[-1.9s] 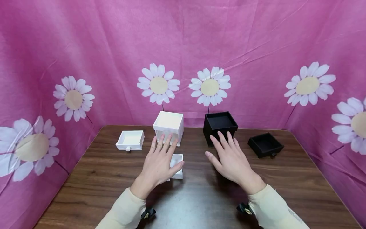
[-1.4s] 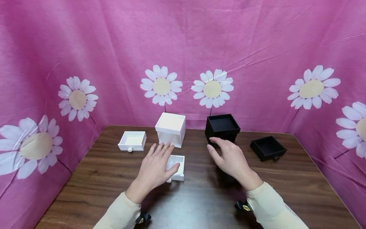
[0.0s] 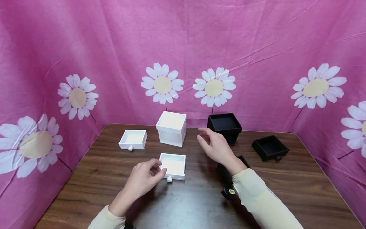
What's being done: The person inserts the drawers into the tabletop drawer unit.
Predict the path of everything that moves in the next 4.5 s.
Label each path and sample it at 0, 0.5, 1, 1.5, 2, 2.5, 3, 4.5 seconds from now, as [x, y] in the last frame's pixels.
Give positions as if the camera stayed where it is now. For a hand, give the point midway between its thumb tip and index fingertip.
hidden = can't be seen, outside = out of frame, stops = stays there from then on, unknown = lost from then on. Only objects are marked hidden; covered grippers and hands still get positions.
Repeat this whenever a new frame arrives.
small white drawer with knob: [172, 166] [172, 166] [172, 166] [172, 166] [171, 165] [171, 165] [170, 164] [166, 150]
left hand: [166, 170] [168, 180] [172, 186] [174, 186] [175, 184] [174, 183] [172, 181] [168, 164]
right hand: [202, 134] [197, 129] [192, 124] [186, 122] stops

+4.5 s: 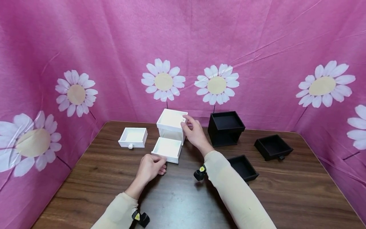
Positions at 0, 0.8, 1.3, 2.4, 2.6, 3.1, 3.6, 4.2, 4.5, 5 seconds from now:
small white drawer with knob: [167, 149] [167, 146] [168, 145] [170, 142] [169, 141] [170, 140] [171, 139] stops
left hand: [169, 163] [169, 159] [170, 157] [171, 155] [171, 154] [173, 151] [173, 148] [174, 145] stops

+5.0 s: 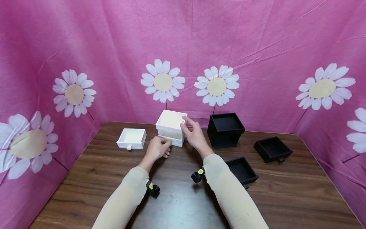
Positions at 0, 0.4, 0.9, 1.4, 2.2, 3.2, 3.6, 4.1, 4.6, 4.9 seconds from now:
left hand: [174, 145] [172, 145] [168, 148] [164, 151] [152, 154] [132, 152] stops

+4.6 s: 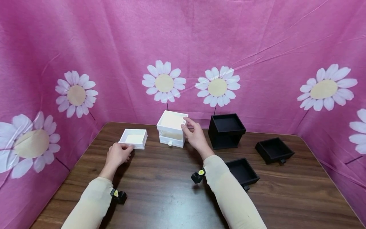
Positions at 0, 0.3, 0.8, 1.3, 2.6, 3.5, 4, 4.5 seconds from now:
small white drawer with knob: [133, 139] [133, 139] [132, 140] [131, 140] [136, 144] [145, 145] [151, 145] [157, 144]
left hand: [134, 151] [133, 151] [131, 151] [130, 151] [134, 155] [143, 157] [150, 157] [156, 156]

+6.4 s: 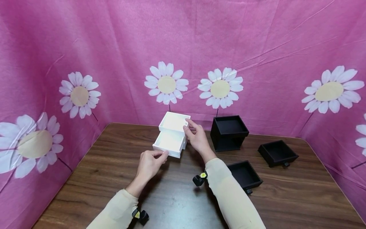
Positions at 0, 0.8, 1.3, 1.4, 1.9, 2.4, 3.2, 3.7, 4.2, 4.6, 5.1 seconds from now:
small white drawer with knob: [169, 143] [170, 143] [170, 140] [170, 139] [171, 136] stops
left hand: [170, 155] [171, 155] [172, 151] [172, 151] [174, 146] [175, 142] [177, 140] [176, 142] [174, 145] [178, 148] [184, 152]
right hand: [188, 123] [188, 123] [188, 123] [188, 123] [188, 123] [188, 123] [188, 123] [189, 122] [194, 125] [197, 130] [202, 135]

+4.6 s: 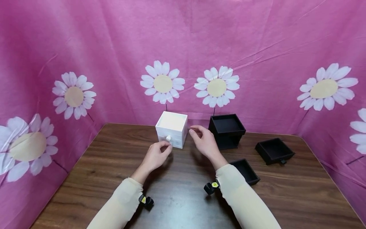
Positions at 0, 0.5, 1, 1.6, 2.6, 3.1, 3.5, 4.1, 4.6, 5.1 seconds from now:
left hand: [175, 147] [181, 152] [188, 153] [197, 150] [207, 140] [213, 132] [215, 128] [218, 123] [222, 122] [222, 123]
right hand: [194, 129] [199, 134] [205, 140] [211, 143] [230, 152] [242, 161] [251, 169] [260, 182] [259, 191] [257, 194]

